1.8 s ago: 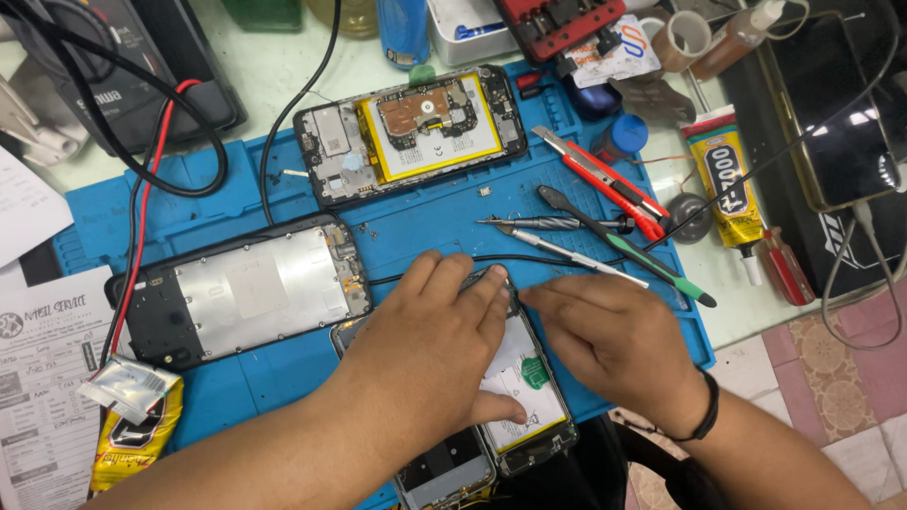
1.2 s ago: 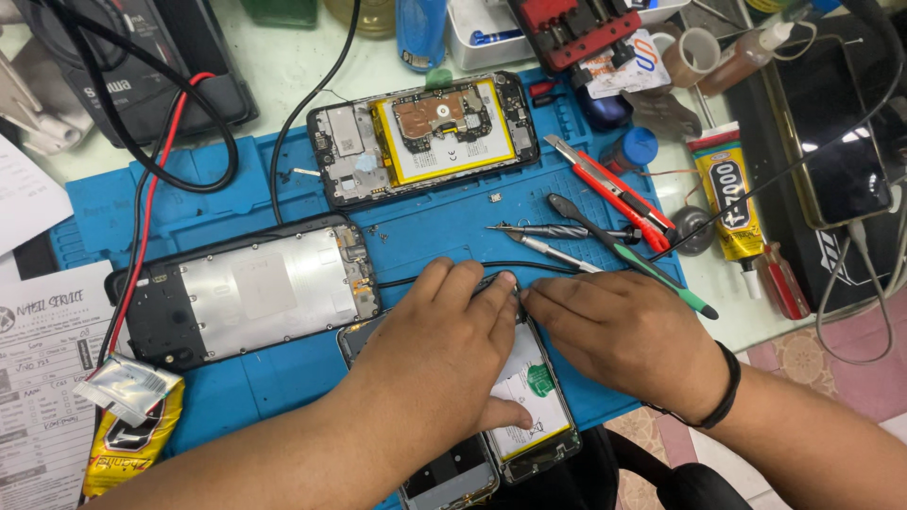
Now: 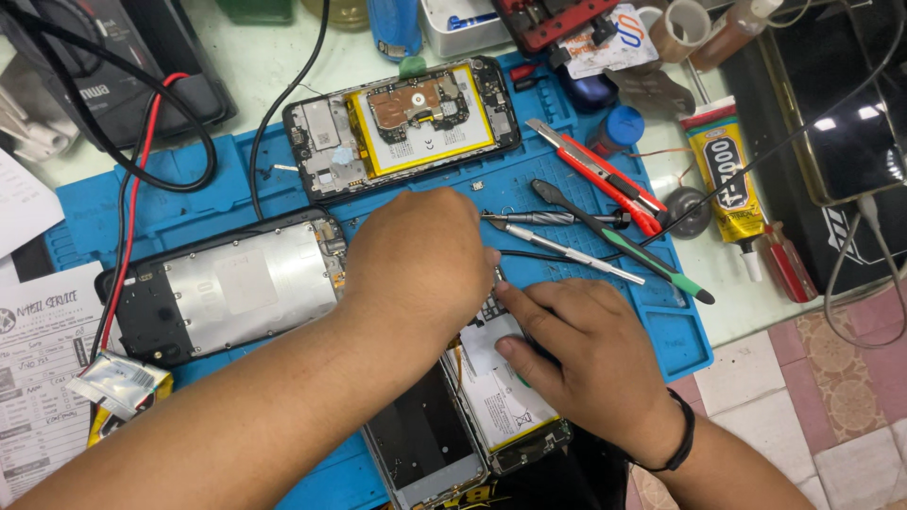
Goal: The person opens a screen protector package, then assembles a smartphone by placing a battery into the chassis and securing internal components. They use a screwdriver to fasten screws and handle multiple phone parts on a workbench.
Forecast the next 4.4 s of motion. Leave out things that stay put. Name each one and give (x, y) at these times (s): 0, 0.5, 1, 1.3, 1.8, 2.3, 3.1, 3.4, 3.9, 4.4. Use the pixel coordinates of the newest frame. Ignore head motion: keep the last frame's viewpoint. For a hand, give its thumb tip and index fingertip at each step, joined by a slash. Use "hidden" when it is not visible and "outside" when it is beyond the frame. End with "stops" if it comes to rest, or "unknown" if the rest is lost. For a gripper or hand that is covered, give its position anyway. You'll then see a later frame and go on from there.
precision screwdriver with dark spiral-grooved handle: (553, 218) (553, 218) (553, 218) (553, 218) (553, 218) (544, 202) (498, 264) (463, 367) (464, 392) (454, 416)
left hand: (494, 260)/(463, 256) (492, 270)/(461, 269) (470, 271)/(451, 262) (329, 492)/(330, 419) outside (332, 490)/outside (379, 385)/(367, 342) (416, 386)/(400, 343) (426, 405)/(415, 373) (424, 414)/(424, 405)
right hand: (504, 348)/(498, 290) (489, 355)/(495, 292) (558, 310)/(559, 286) (630, 275)/(640, 251) (581, 258)/(577, 232) (555, 207)/(562, 184) (528, 262)/(509, 234) (505, 346)/(475, 314) (511, 373)/(476, 337) (499, 406)/(463, 386)

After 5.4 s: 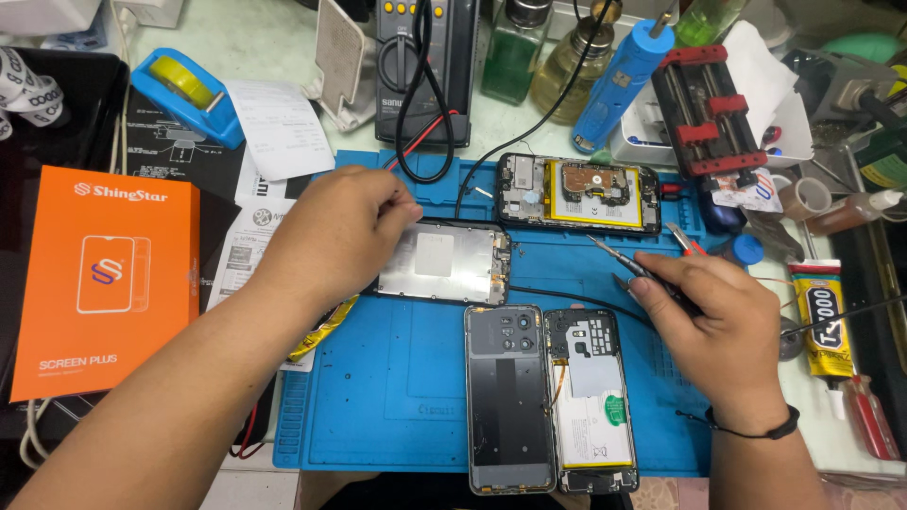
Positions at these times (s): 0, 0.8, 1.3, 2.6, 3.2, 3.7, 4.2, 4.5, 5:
precision screwdriver with dark spiral-grooved handle: (645, 273) (643, 283) (643, 285) (578, 283) (455, 233) (445, 227) (581, 366) (584, 412) (584, 422)
crumpled yellow glue tube with silver end: (320, 327) (320, 327) (320, 327) (320, 327) (313, 314) (295, 297) (302, 300) stops
left hand: (415, 211)/(403, 212) (421, 219)/(405, 212) (420, 216)/(401, 212) (419, 482)/(399, 461) (333, 346)/(303, 294) (317, 322)/(291, 297) (318, 353)/(287, 323) (360, 412)/(329, 388) (382, 422)/(360, 406)
right hand: (637, 286)/(646, 258) (637, 295)/(645, 269) (636, 297)/(645, 270) (592, 299)/(590, 275) (459, 307)/(467, 223) (456, 290)/(455, 220) (585, 382)/(584, 351) (594, 431)/(601, 407) (595, 445)/(601, 421)

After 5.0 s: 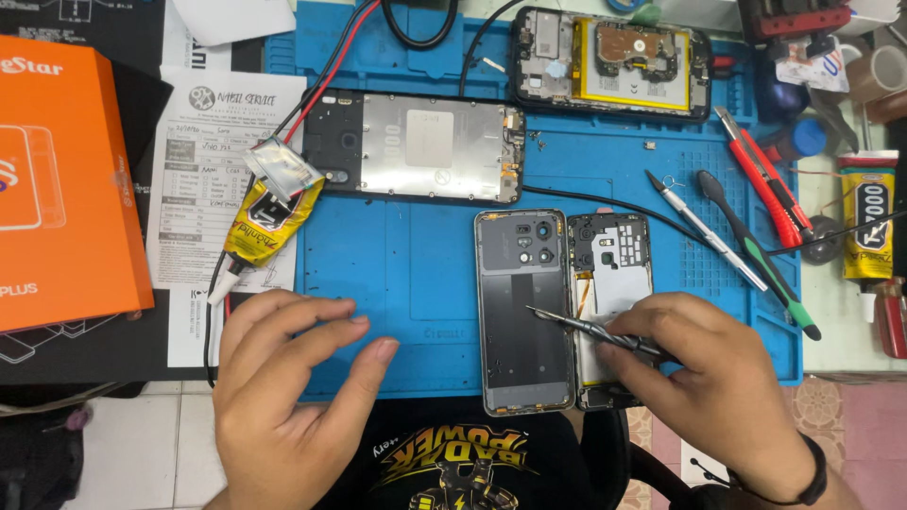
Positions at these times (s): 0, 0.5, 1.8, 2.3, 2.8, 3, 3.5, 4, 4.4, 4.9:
precision screwdriver with dark spiral-grooved handle: (601, 333) (548, 359) (603, 367) (595, 362) (570, 362) (570, 364) (575, 369) (616, 378) (627, 360) (634, 386)
left hand: (385, 344)/(359, 327) (418, 355)/(394, 334) (521, 369)/(534, 351) (511, 362)/(502, 347) (481, 350)/(487, 329) (481, 352)/(485, 332) (483, 355)/(490, 344) (517, 376)/(523, 358) (541, 372)/(537, 330) (538, 395)/(538, 383)
right hand: (610, 355)/(618, 330) (566, 385)/(567, 362) (617, 385)/(610, 358) (609, 380)/(605, 352) (583, 378)/(581, 355) (587, 382)/(585, 360) (597, 379)/(589, 363) (641, 395)/(635, 366) (662, 379)/(652, 354) (652, 409)/(649, 376)

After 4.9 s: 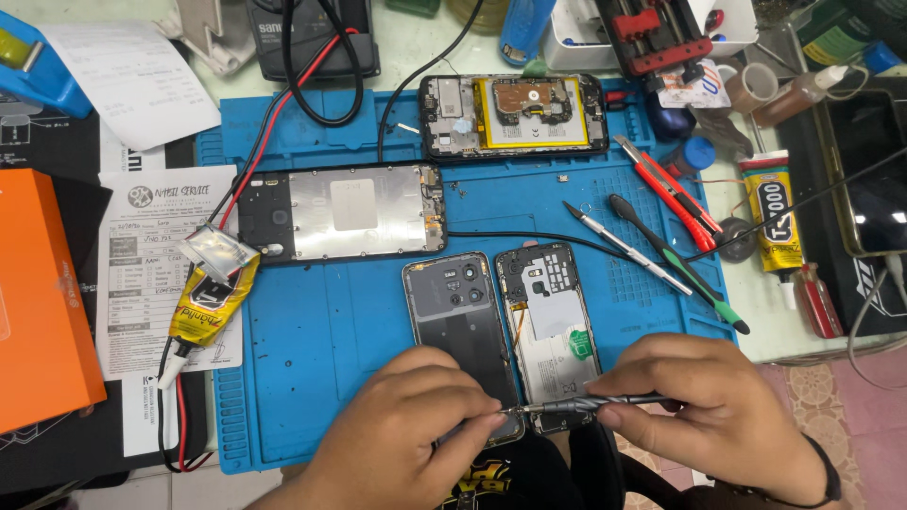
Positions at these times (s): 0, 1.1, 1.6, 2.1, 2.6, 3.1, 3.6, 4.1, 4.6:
precision screwdriver with dark spiral-grooved handle: (584, 404) (591, 391) (620, 239) (590, 239) (572, 240) (566, 240) hidden hidden hidden
left hand: (493, 427)/(492, 415) (515, 422)/(499, 368) (611, 383)/(551, 295) (631, 387)/(557, 307) (629, 388)/(554, 303) (629, 388)/(552, 307) (625, 380)/(549, 295) (634, 356)/(552, 279) (619, 376)/(553, 294)
right hand: (608, 423)/(600, 391) (633, 412)/(629, 376) (653, 259)/(651, 229) (612, 253)/(598, 225) (573, 247)/(601, 220) (571, 254)/(602, 223) (570, 263)/(606, 231) (592, 246)/(583, 227) (605, 262)/(592, 240)

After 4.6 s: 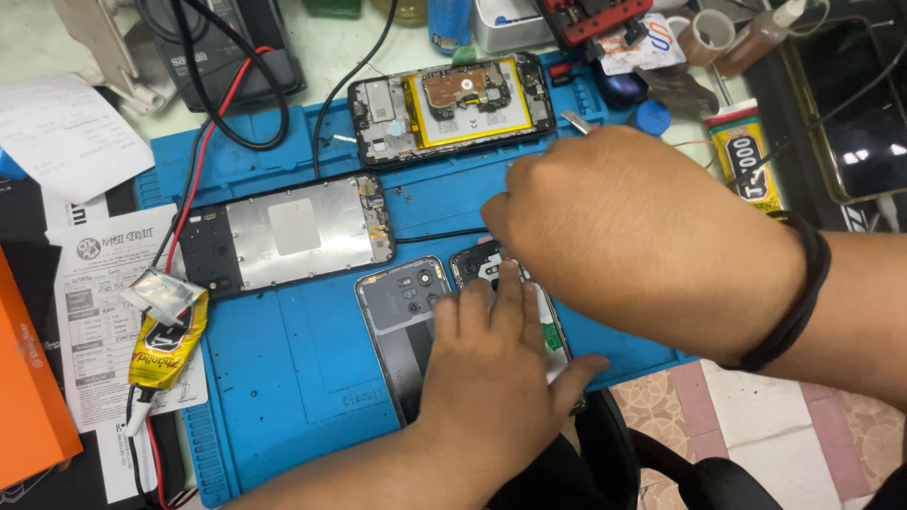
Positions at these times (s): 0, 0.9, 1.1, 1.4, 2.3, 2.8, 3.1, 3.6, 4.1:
left hand: (598, 362)/(524, 285) (504, 274)/(470, 267) (506, 277)/(474, 273) (509, 281)/(477, 278) (511, 273)/(484, 272) (516, 277)/(495, 281) (512, 273)/(492, 279) (515, 278)/(500, 287) (507, 276)/(502, 281)
right hand: (565, 247)/(550, 225) (590, 317)/(558, 284) (579, 306)/(542, 276) (584, 304)/(545, 272) (590, 305)/(553, 279) (591, 306)/(557, 273) (572, 310)/(550, 279) (573, 308)/(557, 278) (587, 308)/(570, 276)

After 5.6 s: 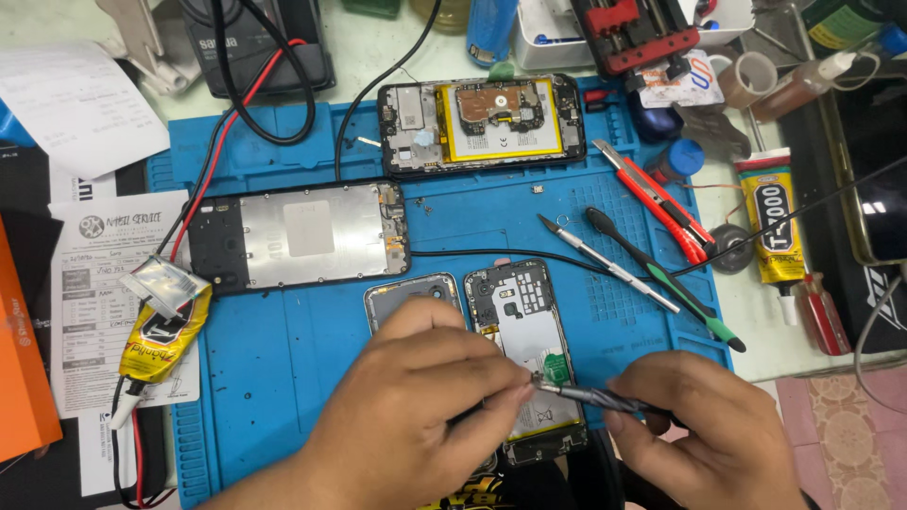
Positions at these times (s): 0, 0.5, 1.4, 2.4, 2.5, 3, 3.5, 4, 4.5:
precision screwdriver with dark spiral-grooved handle: (601, 399) (576, 428) (562, 448) (544, 435) (542, 437) (546, 453) (573, 284) (531, 278) (537, 265)
left hand: (518, 398)/(520, 385) (493, 433)/(487, 417) (488, 469)/(485, 450) (465, 446)/(466, 428) (461, 448)/(463, 430) (474, 479)/(469, 436) (433, 428)/(400, 385) (449, 435)/(416, 388) (453, 429)/(425, 386)
right hand: (611, 421)/(624, 388) (588, 451)/(590, 416) (593, 462)/(585, 431) (577, 445)/(562, 419) (574, 446)/(558, 422) (584, 461)/(564, 431) (623, 312)/(614, 285) (557, 298)/(575, 272) (542, 285)/(568, 240)

